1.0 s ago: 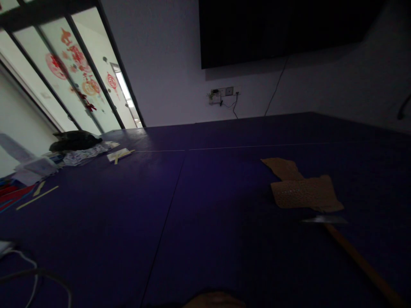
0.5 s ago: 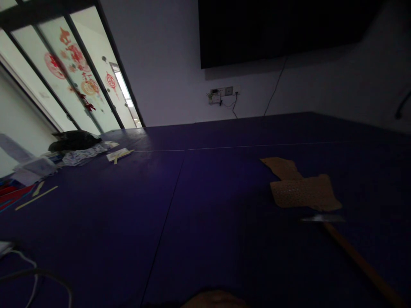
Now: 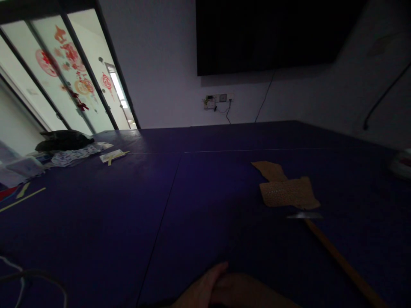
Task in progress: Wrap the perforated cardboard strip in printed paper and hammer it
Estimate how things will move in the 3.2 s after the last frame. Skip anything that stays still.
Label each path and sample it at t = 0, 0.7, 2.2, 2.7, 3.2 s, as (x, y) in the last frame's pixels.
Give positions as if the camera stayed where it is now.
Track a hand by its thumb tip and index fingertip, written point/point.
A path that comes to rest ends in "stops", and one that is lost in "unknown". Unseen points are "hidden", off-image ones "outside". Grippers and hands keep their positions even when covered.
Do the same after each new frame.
rectangular perforated cardboard strip: (288, 193) hidden (237, 229) stops
wooden-handled hammer: (334, 252) (334, 252) hidden (346, 263) (294, 288)
left hand: outside/(224, 267) outside/(233, 278) (202, 235)/(199, 223) (202, 236)/(200, 224) outside/(258, 253)

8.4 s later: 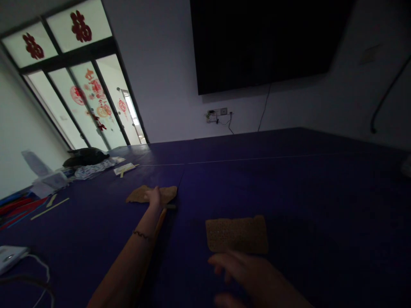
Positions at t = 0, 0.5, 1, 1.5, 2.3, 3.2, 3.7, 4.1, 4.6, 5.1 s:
rectangular perforated cardboard strip: (236, 235) (235, 234) (244, 226) (244, 224) (232, 218) (233, 218) (233, 219) (234, 218) (235, 217) (237, 223)
left hand: (160, 183)/(156, 184) (210, 236)/(205, 228) (225, 228)/(225, 217) (226, 232)/(225, 220) (218, 227)/(216, 214) stops
right hand: (220, 290)/(205, 266) (261, 225)/(264, 219) (266, 225)/(275, 212) (223, 227)/(218, 224) (235, 218)/(233, 215) (234, 220)/(233, 220) (234, 220)/(232, 220) (234, 219)/(234, 221) (235, 230)/(233, 230) (233, 220)/(234, 219)

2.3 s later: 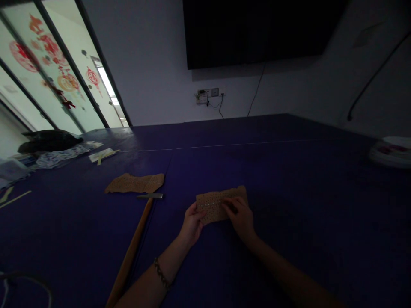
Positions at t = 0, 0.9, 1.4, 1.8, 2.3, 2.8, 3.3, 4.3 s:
right hand: (224, 204)/(222, 202) (223, 206)/(222, 206) (222, 206)/(221, 206) (223, 206)/(222, 207) (224, 216)/(223, 217) (222, 207)/(223, 205) stops

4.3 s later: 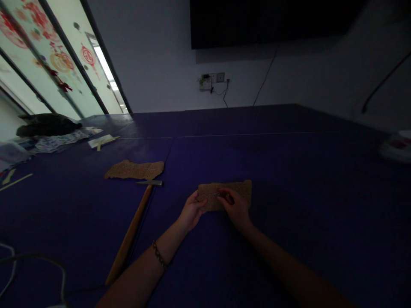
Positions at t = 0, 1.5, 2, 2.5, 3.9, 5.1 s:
right hand: (219, 197)/(219, 194) (228, 205)/(225, 209) (220, 197)/(220, 197) (219, 197)/(219, 198) (219, 200)/(218, 205) (218, 198)/(218, 198)

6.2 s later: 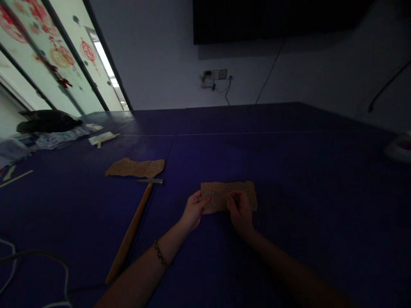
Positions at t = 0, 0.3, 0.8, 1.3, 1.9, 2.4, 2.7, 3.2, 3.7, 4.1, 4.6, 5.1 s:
left hand: (213, 199)/(211, 191) (213, 199)/(211, 192) (216, 204)/(214, 194) (216, 203)/(215, 192) (216, 202)/(214, 194) (216, 202)/(214, 194) (217, 206)/(215, 196) stops
right hand: (227, 197)/(227, 198) (236, 191)/(237, 198) (218, 198)/(218, 198) (218, 198)/(218, 197) (221, 202)/(222, 204) (224, 194)/(227, 196) (217, 200)/(217, 198) stops

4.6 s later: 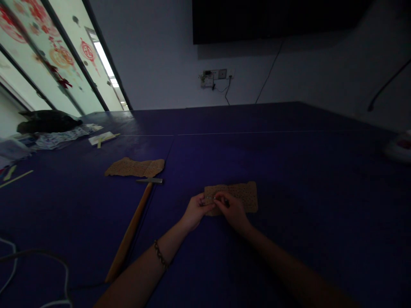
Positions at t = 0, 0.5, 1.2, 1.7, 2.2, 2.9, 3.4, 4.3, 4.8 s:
left hand: (218, 206)/(217, 195) (218, 206)/(217, 195) (217, 205)/(216, 194) (216, 203)/(215, 193) (214, 204)/(215, 197) (219, 206)/(219, 204) (218, 205)/(219, 200) (217, 203)/(218, 194) (219, 207)/(222, 202)
right hand: (215, 200)/(214, 200) (216, 201)/(214, 200) (217, 200)/(215, 201) (225, 197)/(226, 205) (217, 199)/(216, 198) (216, 201)/(215, 203) (215, 203)/(212, 200) (225, 196)/(228, 200) (216, 202)/(213, 202)

